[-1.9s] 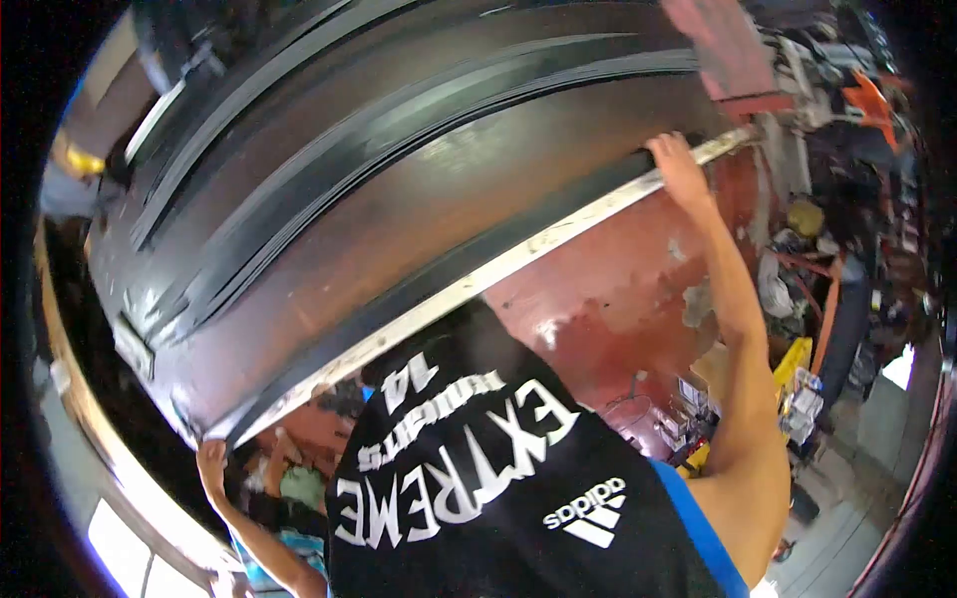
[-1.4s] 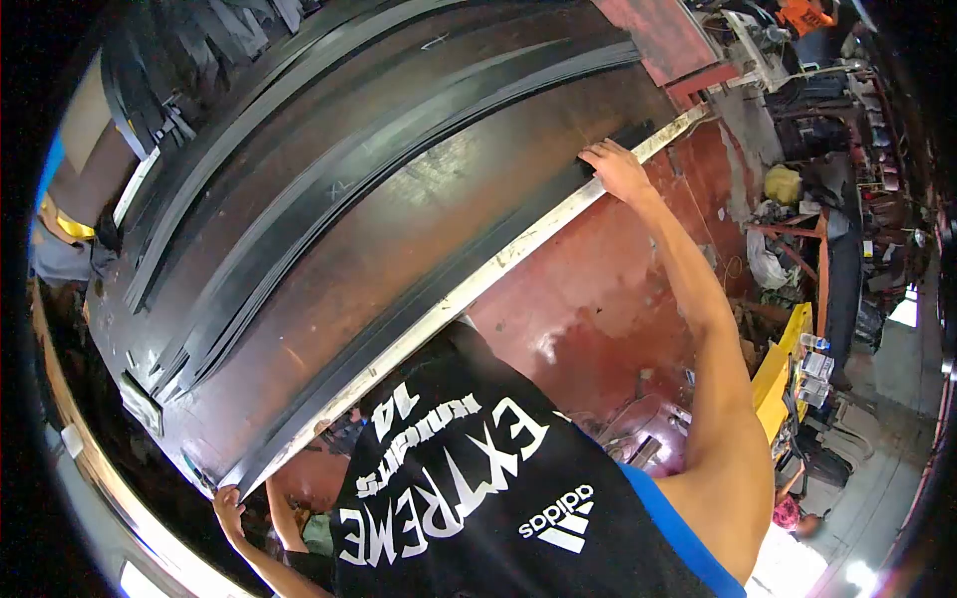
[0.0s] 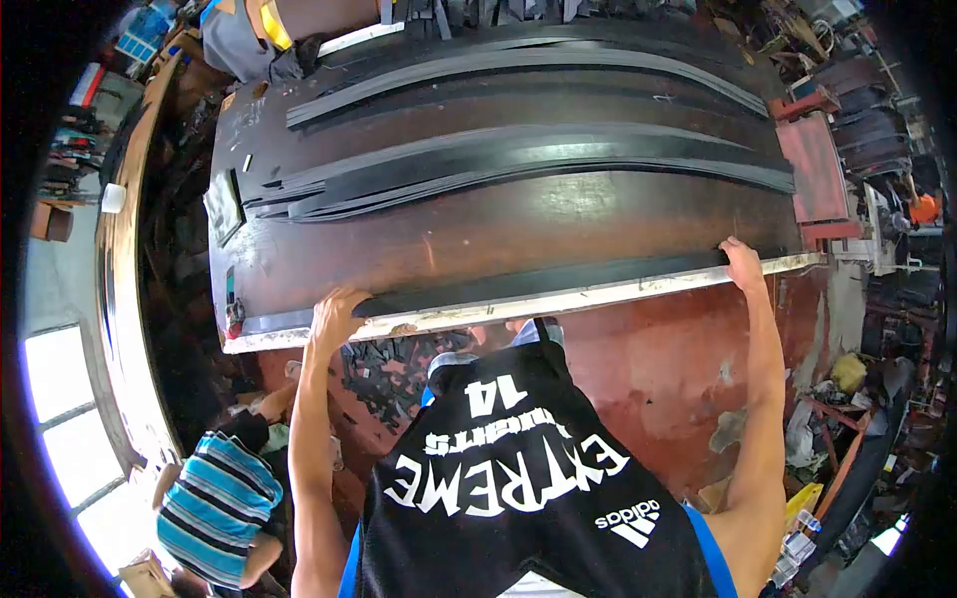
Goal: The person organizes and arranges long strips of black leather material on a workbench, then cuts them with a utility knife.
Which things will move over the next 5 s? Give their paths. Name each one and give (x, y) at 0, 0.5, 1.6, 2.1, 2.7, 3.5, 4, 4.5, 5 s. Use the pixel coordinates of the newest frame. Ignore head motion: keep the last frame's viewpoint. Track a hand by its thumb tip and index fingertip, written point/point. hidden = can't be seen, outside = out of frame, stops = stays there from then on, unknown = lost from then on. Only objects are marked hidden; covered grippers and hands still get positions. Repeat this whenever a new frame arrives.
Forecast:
stack of long black leather strips: (516, 284) (576, 280) (479, 295) stops
long black leather strip: (538, 93) (538, 93) (538, 93) (558, 112) (572, 135) (528, 139) (486, 132) (463, 134) (406, 155)
left hand: (362, 319)/(366, 296) (430, 310)/(434, 281) (442, 114)/(440, 106) (433, 109)/(436, 92) (425, 131)/(429, 125) (396, 146)/(384, 155) (388, 143)/(378, 150) (391, 135)/(384, 133) (384, 258)/(377, 233)
right hand: (728, 267)/(722, 245) (741, 267)/(739, 247) (670, 95)/(665, 91) (660, 107)/(657, 93) (681, 128)/(684, 131) (743, 139)/(751, 150) (648, 110)/(645, 109) (578, 114)/(580, 117) (605, 182)/(602, 161)

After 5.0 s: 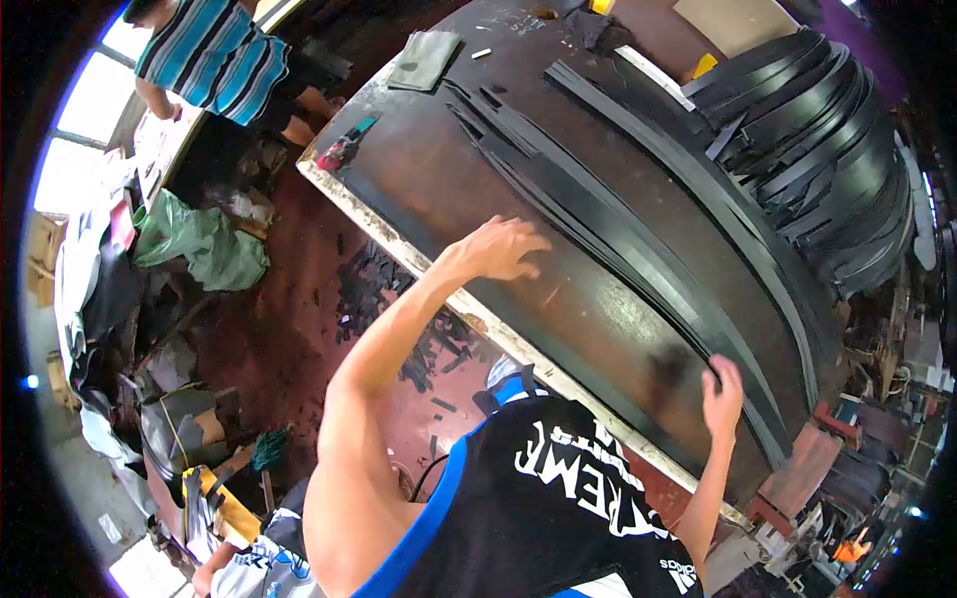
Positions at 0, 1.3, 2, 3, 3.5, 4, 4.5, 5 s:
stack of long black leather strips: (531, 332) (508, 298) (490, 283) (544, 342) (575, 365) (618, 396) (669, 452) (720, 482)
left hand: (533, 269)/(545, 245) (397, 230)/(420, 213) (383, 212)/(401, 201) (450, 290)/(481, 269) (493, 309)/(514, 298) (496, 313)/(526, 300) (648, 412)/(673, 400) (716, 498)/(740, 494)
right hand: (704, 375)/(715, 360) (597, 401)/(614, 382) (554, 366)/(570, 346) (616, 415)/(634, 397) (619, 418)/(634, 402) (619, 423)/(639, 408) (617, 501)/(625, 499) (579, 524)/(582, 521)

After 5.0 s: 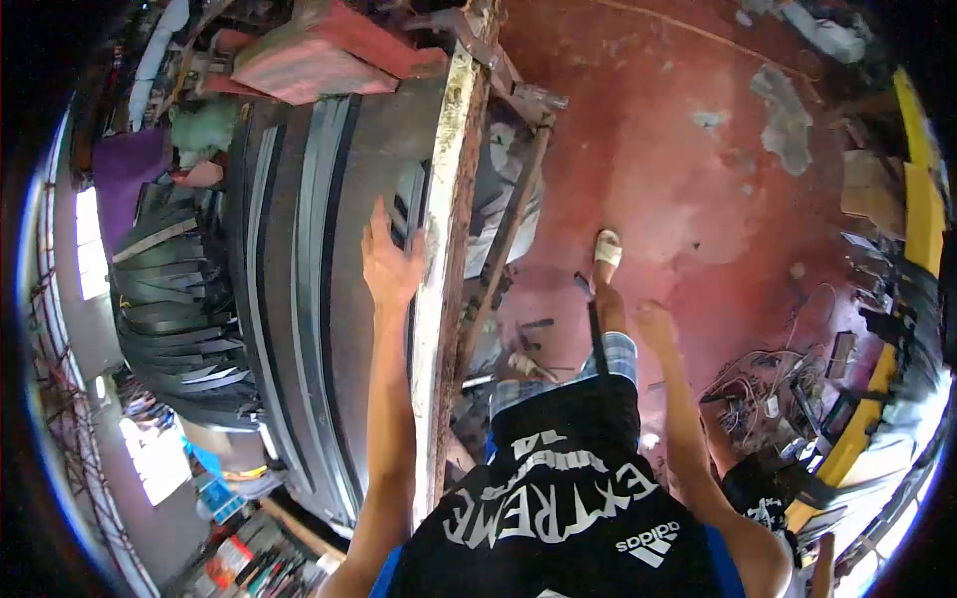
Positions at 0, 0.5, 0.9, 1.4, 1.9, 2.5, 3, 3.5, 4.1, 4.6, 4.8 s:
stack of long black leather strips: (410, 217) (405, 213) (402, 219) (402, 229) (403, 231) (401, 231) (400, 227) (394, 225) (404, 204) (408, 186) (407, 185)
left hand: (416, 233)/(377, 200) (419, 207)/(383, 170) (418, 212)/(380, 177) (419, 214)/(382, 189) (423, 214)/(389, 182) (420, 209)/(383, 181) (423, 201)/(383, 172) (420, 202)/(377, 172) (421, 188)/(379, 151) stops
right hand: (625, 324)/(626, 310) (655, 328)/(656, 324) (637, 308)/(638, 305) (632, 307)/(633, 304) (630, 301)/(631, 300) (630, 302)/(630, 300) (622, 296)/(622, 293) (626, 294)/(626, 292) (637, 300)/(637, 297) (670, 279)/(669, 274) (665, 293)/(663, 286)

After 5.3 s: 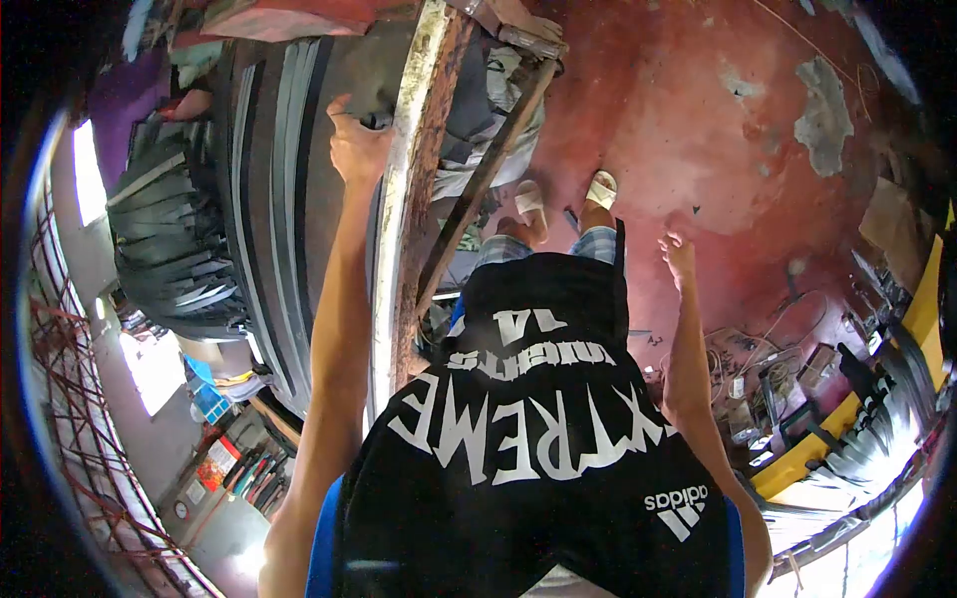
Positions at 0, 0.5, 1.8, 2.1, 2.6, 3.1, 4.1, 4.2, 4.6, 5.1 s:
stack of long black leather strips: (378, 124) (342, 325) (388, 345) (394, 331) (384, 356) (376, 329) (389, 299) (397, 292) (453, 287) (453, 287)
left hand: (388, 126)/(346, 98) (379, 177)/(326, 150) (371, 414)/(366, 408) (375, 433)/(360, 422) (377, 446)/(369, 442) (369, 480)/(364, 481) (416, 465)/(416, 461) (400, 471)/(398, 467) (326, 441)/(323, 437) (317, 380)/(306, 375)
right hand: (662, 237)/(661, 232) (631, 197)/(632, 184) (367, 352)/(353, 346) (368, 366)/(349, 359) (371, 412)/(359, 405) (371, 415)/(361, 409) (372, 424)/(361, 416) (373, 426)/(362, 418) (337, 408)/(331, 396) (306, 330)/(299, 322)

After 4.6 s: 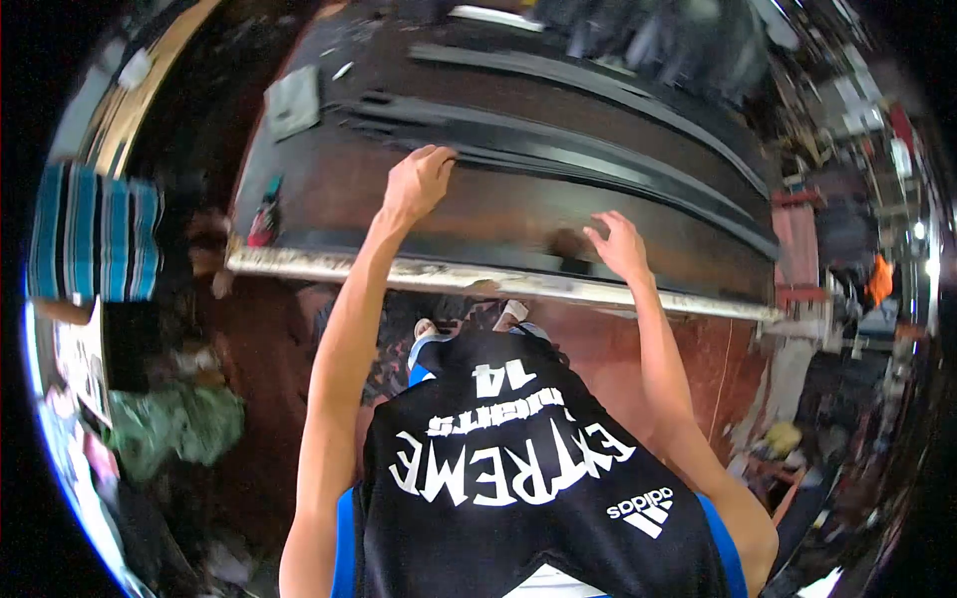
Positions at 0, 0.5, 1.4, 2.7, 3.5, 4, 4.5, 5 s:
long black leather strip marked XL: hidden (621, 179) (670, 212) (661, 286) (604, 272) (565, 272) (561, 272) (556, 268)
left hand: (448, 161)/(449, 152) (542, 159)/(550, 142) (434, 183)/(447, 153) (393, 277)/(408, 241) (418, 269)/(426, 243) (415, 262)/(430, 235) (445, 272)/(454, 241) (468, 259)/(468, 254)
right hand: (586, 231)/(594, 218) (680, 219)/(682, 211) (763, 256)/(766, 244) (747, 307)/(744, 293) (751, 308)/(749, 290) (749, 311)/(747, 293) (746, 309)/(746, 286) (687, 297)/(686, 276)

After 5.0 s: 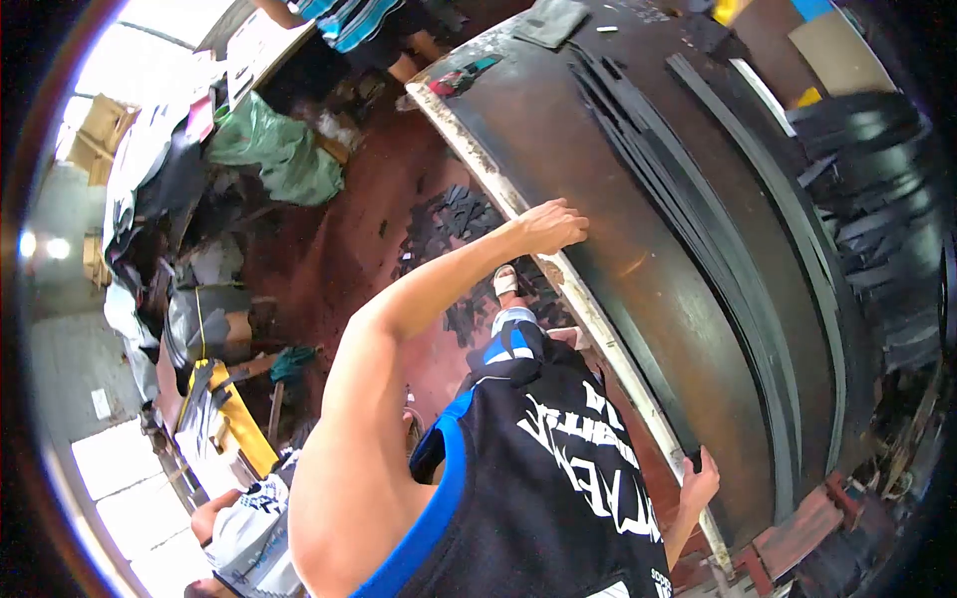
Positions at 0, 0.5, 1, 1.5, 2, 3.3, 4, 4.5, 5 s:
long black leather strip marked XL: (621, 321) (617, 302) (515, 209) (519, 195) (534, 223) (536, 196) (535, 182) stops
utility knife with red handle and teal blade: (462, 76) (462, 76) (462, 76) (462, 76) (462, 76) (427, 73) (436, 113) (445, 111) (450, 116)
left hand: (566, 242)/(571, 240) (570, 241)/(589, 232) (384, 290)/(391, 282) (368, 359)/(370, 354) (375, 217)/(379, 212) (423, 81)/(425, 78) (420, 117)/(429, 113) (426, 119)/(442, 105) (430, 124)/(450, 108)
right hand: (686, 463)/(704, 447) (681, 463)/(707, 441) (492, 175)/(522, 147) (486, 145)/(511, 130) (484, 144)/(505, 132) (483, 146)/(499, 133) (474, 134)/(485, 117) (473, 136)/(480, 123) (475, 134)/(480, 122)

